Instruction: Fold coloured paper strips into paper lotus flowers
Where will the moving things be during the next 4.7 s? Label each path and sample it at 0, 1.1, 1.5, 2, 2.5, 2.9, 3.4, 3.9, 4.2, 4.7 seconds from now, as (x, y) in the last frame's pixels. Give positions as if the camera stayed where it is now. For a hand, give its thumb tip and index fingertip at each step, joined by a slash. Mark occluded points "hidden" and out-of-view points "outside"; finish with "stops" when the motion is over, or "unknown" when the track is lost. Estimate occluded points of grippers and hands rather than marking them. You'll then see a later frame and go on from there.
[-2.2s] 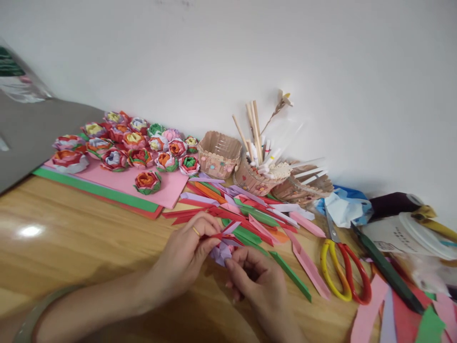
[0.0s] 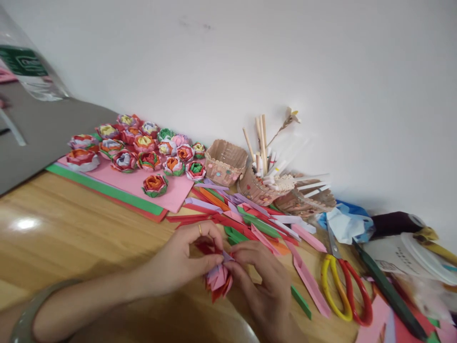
unfinished purple, pink and red paper lotus: (218, 276) (216, 276) (218, 279) (217, 282) (220, 269) (226, 247) (225, 250) (226, 248) (229, 252) (225, 263)
left hand: (226, 255)/(220, 253) (222, 251)/(224, 254) (223, 254)/(225, 262) (216, 260)/(218, 268) (220, 244)/(226, 248) (216, 245)/(229, 248) (214, 238)/(222, 244) (215, 235)/(219, 238) (218, 233)/(218, 234) (220, 245)/(225, 242)
right hand: (229, 262)/(229, 265) (230, 260)/(224, 260) (223, 256)/(225, 262) (225, 263)/(223, 270) (234, 259)/(226, 256) (236, 251)/(233, 259) (231, 249)/(233, 266) (240, 255)/(243, 274) (252, 237)/(245, 234) (234, 247)/(231, 240)

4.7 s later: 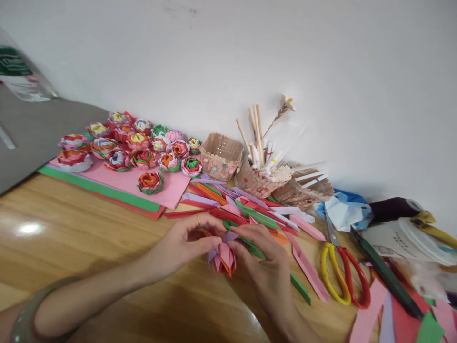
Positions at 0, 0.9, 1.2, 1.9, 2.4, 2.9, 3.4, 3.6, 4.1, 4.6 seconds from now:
unfinished purple, pink and red paper lotus: (223, 255) (221, 257) (222, 258) (217, 272) (217, 263) (216, 267) (221, 261) (218, 243) (216, 242) (216, 234)
left hand: (218, 238)/(223, 235) (216, 242)/(237, 240) (213, 240)/(226, 243) (222, 246)/(218, 248) (217, 242)/(221, 243) (217, 247)/(215, 247) (219, 240)/(223, 238) (214, 230)/(218, 234) (206, 230)/(211, 235) (205, 215)/(207, 221)
right hand: (232, 239)/(229, 232) (230, 244)/(231, 239) (230, 245)/(231, 241) (226, 245)/(227, 251) (231, 249)/(225, 250) (226, 248)/(224, 252) (235, 244)/(229, 250) (237, 238)/(234, 245) (219, 247)/(227, 265) (226, 250)/(231, 271)

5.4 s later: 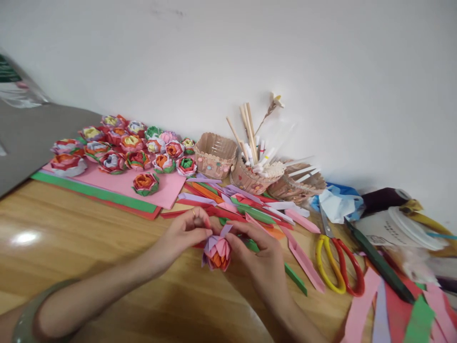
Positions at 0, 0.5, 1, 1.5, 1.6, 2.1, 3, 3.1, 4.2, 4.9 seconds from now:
unfinished purple, pink and red paper lotus: (217, 251) (217, 257) (216, 252) (215, 261) (214, 265) (211, 267) (211, 262) (211, 260) (211, 241) (213, 238)
left hand: (215, 230)/(209, 229) (217, 241)/(217, 237) (219, 244)/(219, 242) (220, 252)/(217, 249) (219, 249)/(216, 248) (217, 244)/(215, 244) (214, 244)/(211, 243) (214, 239)/(216, 235) (206, 225)/(207, 231) (206, 218)/(202, 225)
right hand: (227, 234)/(222, 228) (225, 241)/(222, 233) (225, 244)/(221, 236) (221, 246)/(223, 253) (219, 246)/(222, 253) (220, 244)/(219, 250) (222, 244)/(215, 250) (225, 244)/(217, 250) (215, 241)/(224, 255) (222, 253)/(224, 266)

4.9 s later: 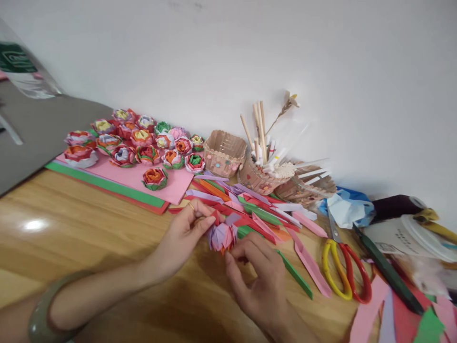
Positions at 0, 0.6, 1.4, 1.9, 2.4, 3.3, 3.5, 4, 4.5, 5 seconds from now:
unfinished purple, pink and red paper lotus: (222, 236) (225, 250) (224, 245) (225, 245) (225, 246) (223, 247) (224, 250) (221, 270) (220, 259) (218, 263)
left hand: (216, 216)/(211, 222) (224, 233)/(223, 229) (224, 238)/(233, 234) (224, 238)/(235, 235) (223, 238)/(235, 236) (220, 242)/(228, 247) (225, 245)/(230, 246) (228, 243)/(224, 242) (223, 239)/(222, 240) (223, 242)/(216, 244)
right hand: (231, 251)/(233, 265) (235, 236)/(231, 222) (240, 242)/(232, 231) (239, 245)/(230, 234) (238, 246)/(230, 236) (237, 248)/(228, 238) (235, 244)/(232, 240) (231, 244)/(230, 249) (232, 239)/(228, 243) (229, 244)/(225, 247)

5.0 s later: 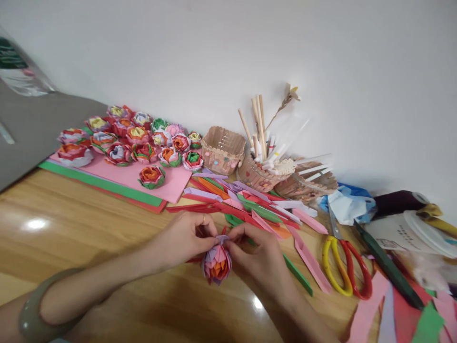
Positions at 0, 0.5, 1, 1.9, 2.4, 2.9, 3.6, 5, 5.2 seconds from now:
unfinished purple, pink and red paper lotus: (217, 262) (223, 251) (221, 239) (220, 244) (218, 268) (218, 257) (215, 271) (224, 252) (220, 233)
left hand: (221, 241)/(215, 242) (222, 233)/(222, 235) (214, 227)/(219, 233) (220, 216)/(215, 220) (229, 240)/(224, 242) (222, 228)/(223, 238) (224, 249)/(216, 238) (231, 255)/(237, 235) (225, 245)/(233, 215)
right hand: (228, 242)/(224, 245) (238, 235)/(233, 238) (231, 235)/(235, 249) (253, 223)/(252, 233) (223, 238)/(222, 234) (228, 236)/(230, 234) (221, 240)/(222, 239) (243, 239)/(234, 246) (241, 231)/(237, 236)

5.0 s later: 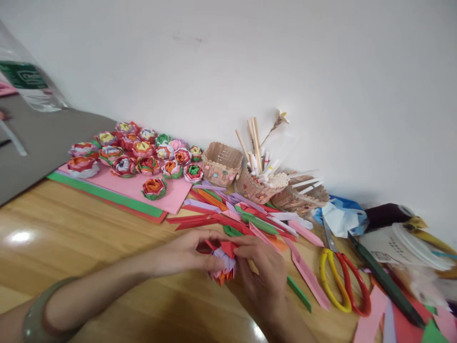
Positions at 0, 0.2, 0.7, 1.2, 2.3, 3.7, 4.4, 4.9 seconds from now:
unfinished purple, pink and red paper lotus: (222, 263) (218, 244) (216, 241) (214, 240) (223, 250) (222, 273) (220, 275) (218, 275)
left hand: (228, 265)/(234, 246) (223, 256)/(230, 226) (214, 246)/(224, 230) (222, 251)/(218, 231) (221, 232)/(232, 234) (223, 253)/(226, 253) (226, 255)/(225, 253) (227, 256)/(226, 256)
right hand: (240, 249)/(232, 256) (238, 242)/(234, 246) (228, 242)/(232, 255) (227, 244)/(233, 259) (237, 235)/(231, 230) (236, 249)/(226, 242) (237, 254)/(227, 241) (235, 255)/(227, 241)

